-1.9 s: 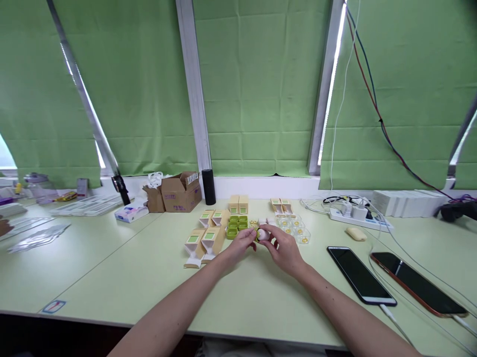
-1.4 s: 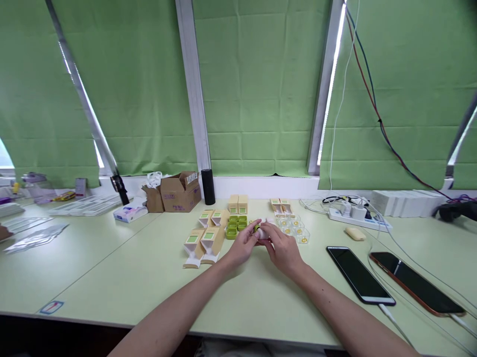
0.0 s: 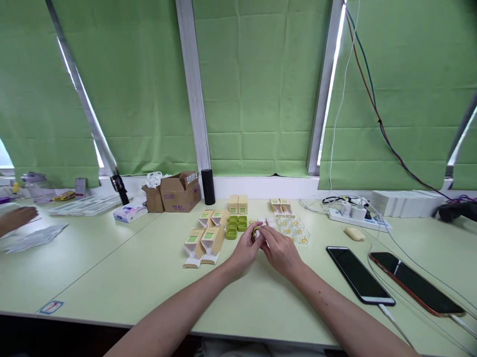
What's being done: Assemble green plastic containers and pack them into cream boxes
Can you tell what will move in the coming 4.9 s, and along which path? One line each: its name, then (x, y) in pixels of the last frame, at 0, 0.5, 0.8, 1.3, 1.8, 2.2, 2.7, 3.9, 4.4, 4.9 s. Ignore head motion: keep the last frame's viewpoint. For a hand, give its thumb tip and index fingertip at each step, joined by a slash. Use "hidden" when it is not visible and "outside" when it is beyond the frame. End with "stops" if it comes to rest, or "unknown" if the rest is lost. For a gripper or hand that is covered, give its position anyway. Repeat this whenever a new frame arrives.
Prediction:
green plastic lid: (254, 234) (254, 233) (258, 230) (257, 230) (262, 230) (263, 230) (259, 229) (249, 219) (246, 217) (245, 218)
clear plastic container: hidden hidden hidden hidden hidden hidden hidden (258, 247) (258, 249) (271, 228)
left hand: (266, 233)/(264, 223) (265, 233)/(264, 225) (263, 232)/(264, 224) (261, 232)/(260, 221) (253, 232)/(254, 217) (257, 238)/(266, 223) (258, 237)/(260, 221) (252, 222)/(251, 223) (248, 219)/(250, 224) (246, 218)/(250, 224)
right hand: (264, 239)/(257, 228) (263, 238)/(256, 230) (263, 239)/(258, 225) (265, 239)/(262, 225) (268, 229)/(268, 222) (269, 227)/(266, 226) (271, 228)/(265, 234) (267, 252)/(263, 252) (263, 257)/(259, 243) (279, 220)/(269, 227)

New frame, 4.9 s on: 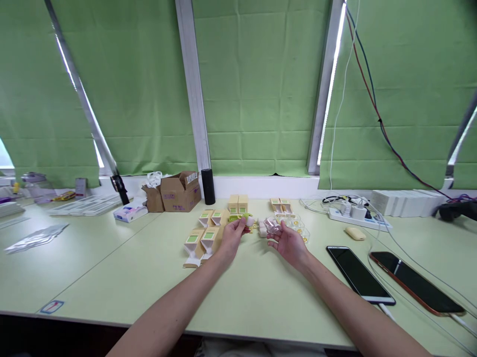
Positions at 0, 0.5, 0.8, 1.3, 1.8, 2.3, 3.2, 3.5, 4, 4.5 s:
green plastic lid: (245, 217) (244, 217) (246, 218) (247, 218) (251, 221) (255, 225) (258, 230) (259, 229) (261, 229) (266, 225)
clear plastic container: (271, 228) (268, 228) (267, 229) (265, 229) (260, 231) (261, 233) (259, 234) (259, 234) (261, 234) (266, 232)
left hand: (246, 218)/(250, 224) (246, 217)/(250, 225) (246, 217)/(251, 224) (248, 218)/(251, 224) (251, 220)/(251, 226) (258, 225)/(255, 229) (261, 230)/(260, 228) (261, 230)/(257, 223) stops
right hand: (280, 219)/(269, 227) (278, 221)/(272, 221) (267, 235)/(271, 219) (265, 238)/(266, 220) (266, 229)/(265, 222) (265, 231)/(264, 222) (261, 238)/(262, 224) (262, 236)/(264, 223) (265, 233)/(265, 225) (274, 226)/(270, 222)

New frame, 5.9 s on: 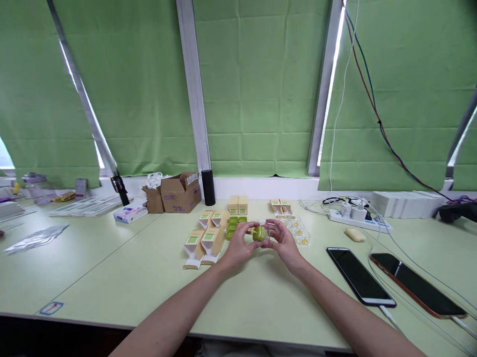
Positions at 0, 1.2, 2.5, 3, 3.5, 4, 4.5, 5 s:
green plastic lid: (260, 233) (262, 245) stops
clear plastic container: (261, 237) (262, 254) stops
cream box with green label: (276, 206) (276, 206) (276, 206) (273, 204) (267, 200) (255, 200) (248, 209) (258, 218)
left hand: (263, 242)/(260, 226) (265, 257)/(267, 243) (250, 227)/(254, 228) (250, 227)/(255, 228) (250, 225)/(254, 226) (244, 208)/(252, 213) (246, 206)/(250, 213) (257, 227)/(252, 212)
right hand: (263, 242)/(268, 223) (274, 232)/(274, 225) (268, 216)/(273, 219) (267, 214)/(275, 222) (271, 206)/(271, 205) (272, 226)/(263, 219) (268, 246)/(259, 244) (284, 231)/(280, 220)

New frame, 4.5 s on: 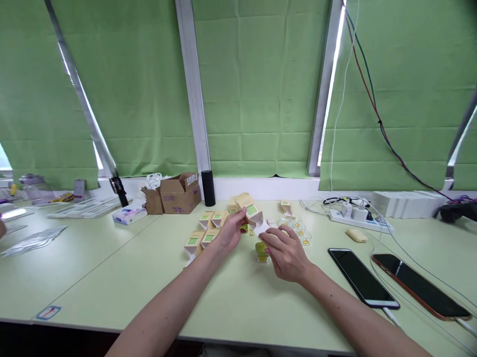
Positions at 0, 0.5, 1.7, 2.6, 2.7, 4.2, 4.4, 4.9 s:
cream box with green label: (250, 210) (258, 219) (257, 219) (263, 222) stops
left hand: (247, 207)/(250, 214) (258, 228)/(253, 213) (262, 231)/(253, 215) (259, 221)/(249, 214) (259, 222)/(250, 215) (263, 232)/(262, 222) stops
right hand: (269, 248)/(260, 246) (286, 232)/(282, 221) (282, 235)/(280, 220) (273, 242)/(268, 225) (274, 241)/(267, 226) (271, 235)/(270, 222) stops

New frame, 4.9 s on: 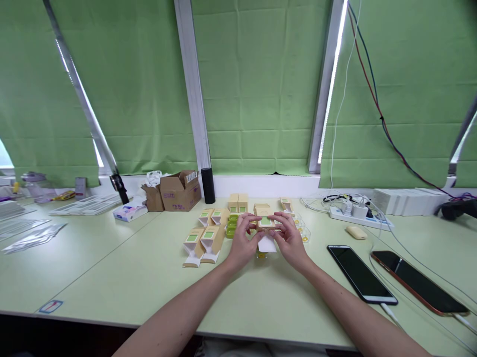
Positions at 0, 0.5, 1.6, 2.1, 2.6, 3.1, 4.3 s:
left hand: (264, 231)/(262, 220) (275, 252)/(264, 213) (262, 231)/(256, 218) stops

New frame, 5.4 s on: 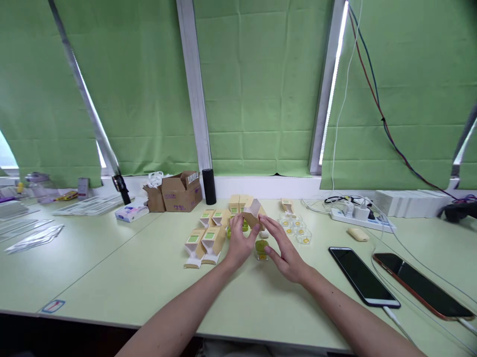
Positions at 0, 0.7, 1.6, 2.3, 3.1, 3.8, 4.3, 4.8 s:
green plastic lid: (262, 246) (266, 243) (275, 240) (276, 239) (275, 239) (271, 225) (271, 227) (267, 236)
clear plastic container: (262, 256) (266, 252) (274, 248) (275, 248) (275, 247) (265, 229) (266, 230) (267, 243)
cream box with green label: (252, 213) (251, 224) (260, 243) (261, 243) (261, 242) (266, 249) stops
left hand: (259, 223)/(254, 219) (254, 226)/(247, 215) (256, 236)/(255, 237) (255, 230)/(258, 223) (248, 240)/(256, 226) (253, 242)/(261, 229) stops
right hand: (266, 246)/(262, 220) (269, 253)/(264, 243) (280, 248)/(275, 238) (280, 248)/(275, 238) (281, 249)/(274, 239) (273, 232)/(271, 219) (274, 234)/(270, 223) (272, 244)/(269, 235)

